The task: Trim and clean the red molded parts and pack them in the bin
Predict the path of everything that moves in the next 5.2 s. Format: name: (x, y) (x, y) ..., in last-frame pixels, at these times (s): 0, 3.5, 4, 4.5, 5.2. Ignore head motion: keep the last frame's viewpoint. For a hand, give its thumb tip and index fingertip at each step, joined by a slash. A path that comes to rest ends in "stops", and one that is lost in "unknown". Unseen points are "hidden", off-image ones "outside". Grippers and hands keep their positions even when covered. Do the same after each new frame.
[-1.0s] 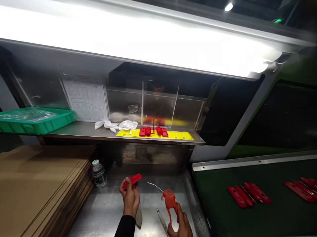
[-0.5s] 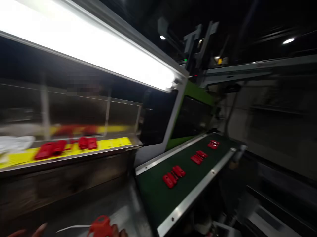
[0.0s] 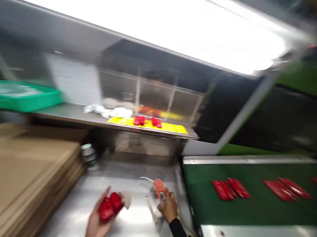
orange air blow gun: (159, 187) (152, 189) (152, 189) (152, 189) hidden
red molded shell: (239, 188) hidden (227, 183) (205, 172) (138, 184)
red molded shell: (223, 190) (223, 190) (209, 184) (180, 183) (113, 181)
red plastic runner: (231, 189) hidden (219, 183) (197, 174) (118, 180)

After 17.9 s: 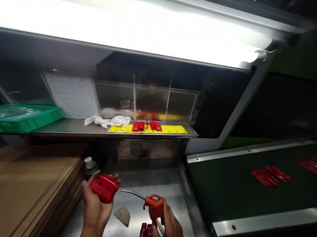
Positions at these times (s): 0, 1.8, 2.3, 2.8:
red molded shell: (105, 188) outside hidden hidden
red molded shell: (146, 230) (146, 230) (146, 230) outside
left hand: (90, 183)/(103, 171) outside unknown

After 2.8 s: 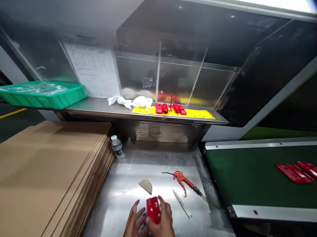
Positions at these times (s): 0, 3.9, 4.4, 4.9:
red molded shell: (154, 209) outside outside outside
metal trimming knife: (182, 203) hidden hidden (154, 212)
left hand: (134, 203)/(140, 198) (125, 214)/(139, 221) unknown

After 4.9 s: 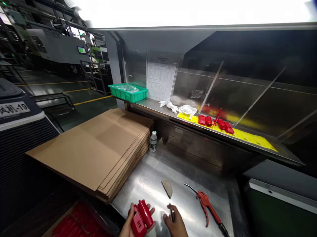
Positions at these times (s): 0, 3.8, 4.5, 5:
orange air blow gun: (204, 199) (204, 199) (214, 213) (210, 204)
red molded shell: (142, 219) (198, 178) (188, 193) (184, 181)
metal trimming knife: (171, 213) (199, 202) stops
gray half-round pad: (167, 188) (193, 219) (194, 214) (194, 214)
left hand: (139, 205)/(143, 201) (194, 164)/(202, 164) (186, 178)/(188, 181) (185, 171)/(181, 166)
right hand: (165, 213)/(166, 208) (199, 224)/(198, 221) (224, 232)/(225, 216) (220, 228)/(222, 211)

